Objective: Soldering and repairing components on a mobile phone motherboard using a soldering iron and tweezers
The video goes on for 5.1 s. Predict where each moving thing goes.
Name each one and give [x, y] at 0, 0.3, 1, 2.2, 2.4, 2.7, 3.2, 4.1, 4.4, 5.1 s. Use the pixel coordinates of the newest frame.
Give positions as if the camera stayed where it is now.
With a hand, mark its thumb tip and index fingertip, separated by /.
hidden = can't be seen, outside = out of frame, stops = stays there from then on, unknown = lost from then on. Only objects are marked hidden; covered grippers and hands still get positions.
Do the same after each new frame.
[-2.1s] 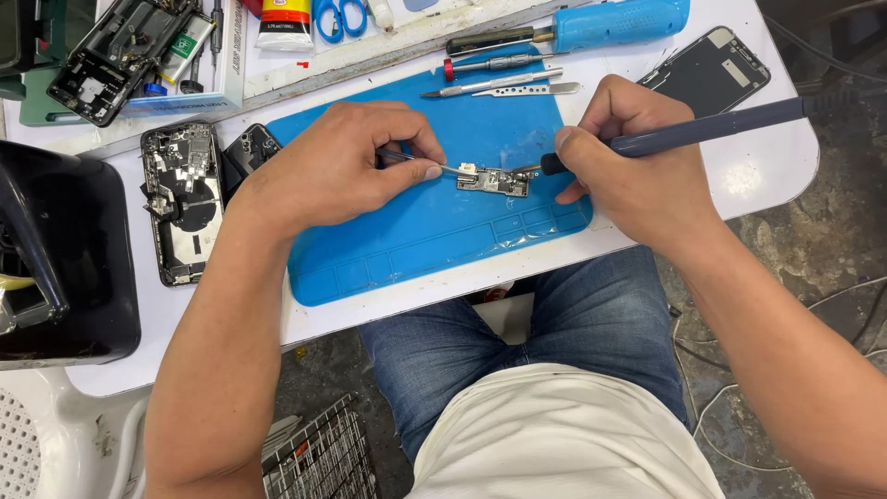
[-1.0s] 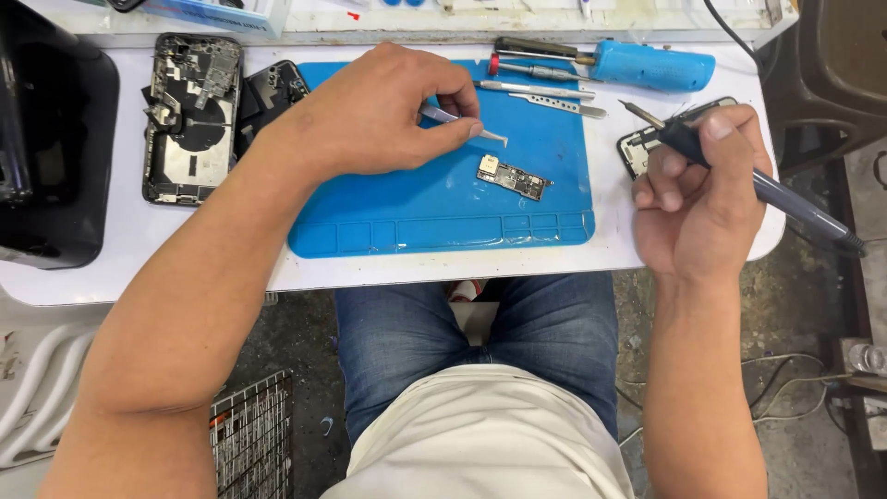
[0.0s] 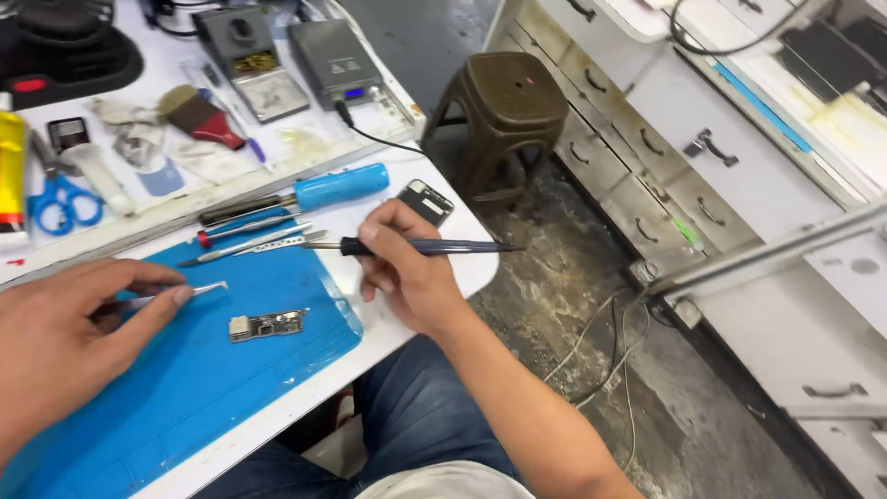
dark gray soldering iron: [413, 247] [388, 258] [583, 211] [579, 210] stops
curved metal tweezers: [164, 298] [145, 319] [374, 172] stops
left hand: [179, 301]/[177, 284] [156, 324]/[161, 306] [386, 179]/[387, 175] [392, 186]/[393, 185] stops
right hand: [364, 229]/[369, 241] [334, 245]/[342, 258] [507, 183]/[529, 213] [498, 185]/[519, 209] [493, 182]/[517, 207] [490, 182]/[516, 207] [483, 184]/[510, 209] [490, 184]/[513, 209] [502, 189]/[522, 214] [494, 187]/[514, 213]

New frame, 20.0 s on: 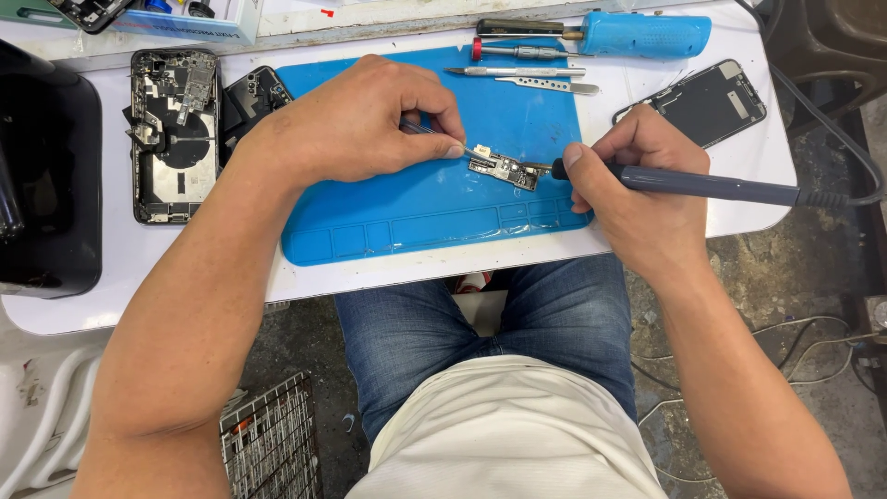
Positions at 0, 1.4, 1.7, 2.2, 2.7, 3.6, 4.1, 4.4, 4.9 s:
dark gray soldering iron: [671, 182] [662, 182] [661, 181] [662, 186] [614, 174] [676, 172] [681, 201] [669, 199] [667, 195]
curved metal tweezers: [441, 139] [441, 137] [442, 137] [442, 140] [422, 145] [498, 133] [453, 151] stops
left hand: [460, 149]/[461, 145] [456, 152]/[458, 149] [459, 152]/[461, 147] [461, 152]/[460, 151] [440, 159]/[437, 162] [515, 150]/[513, 150] [471, 161]/[472, 155] stops
right hand: [571, 143]/[595, 173] [560, 144]/[585, 171] [561, 142]/[587, 174] [558, 146]/[582, 176] [550, 145]/[577, 156] [629, 161]/[642, 170] [583, 161]/[604, 194] [572, 161]/[595, 193] [571, 157]/[593, 189]

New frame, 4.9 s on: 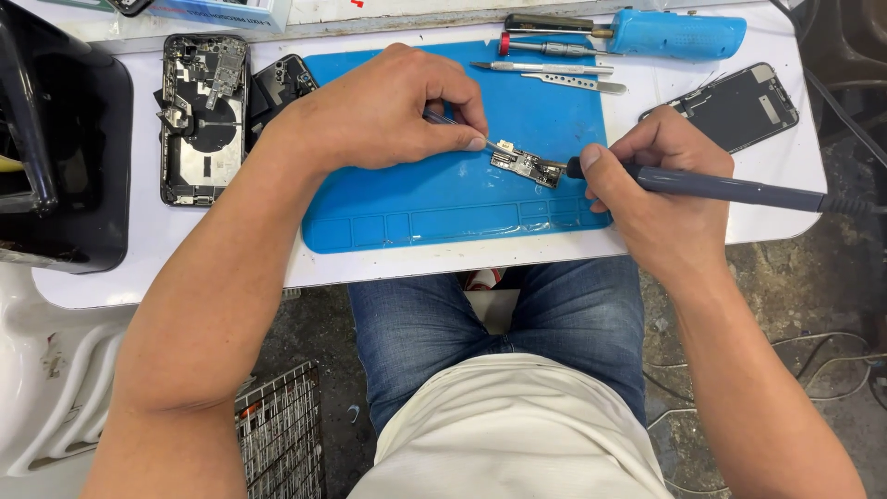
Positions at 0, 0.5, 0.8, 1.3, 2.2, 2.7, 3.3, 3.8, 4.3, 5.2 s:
dark gray soldering iron: [690, 183] [688, 186] [685, 184] [684, 184] [682, 181] [684, 181] [683, 183] [684, 182] [686, 191] [675, 196]
right hand: [591, 142]/[612, 175] [585, 145]/[610, 176] [583, 143]/[604, 172] [582, 145]/[604, 176] [582, 142]/[607, 169] [583, 142]/[606, 169] [582, 142]/[606, 170] [582, 144]/[604, 169] [588, 147]/[604, 168] [576, 161]/[590, 165]

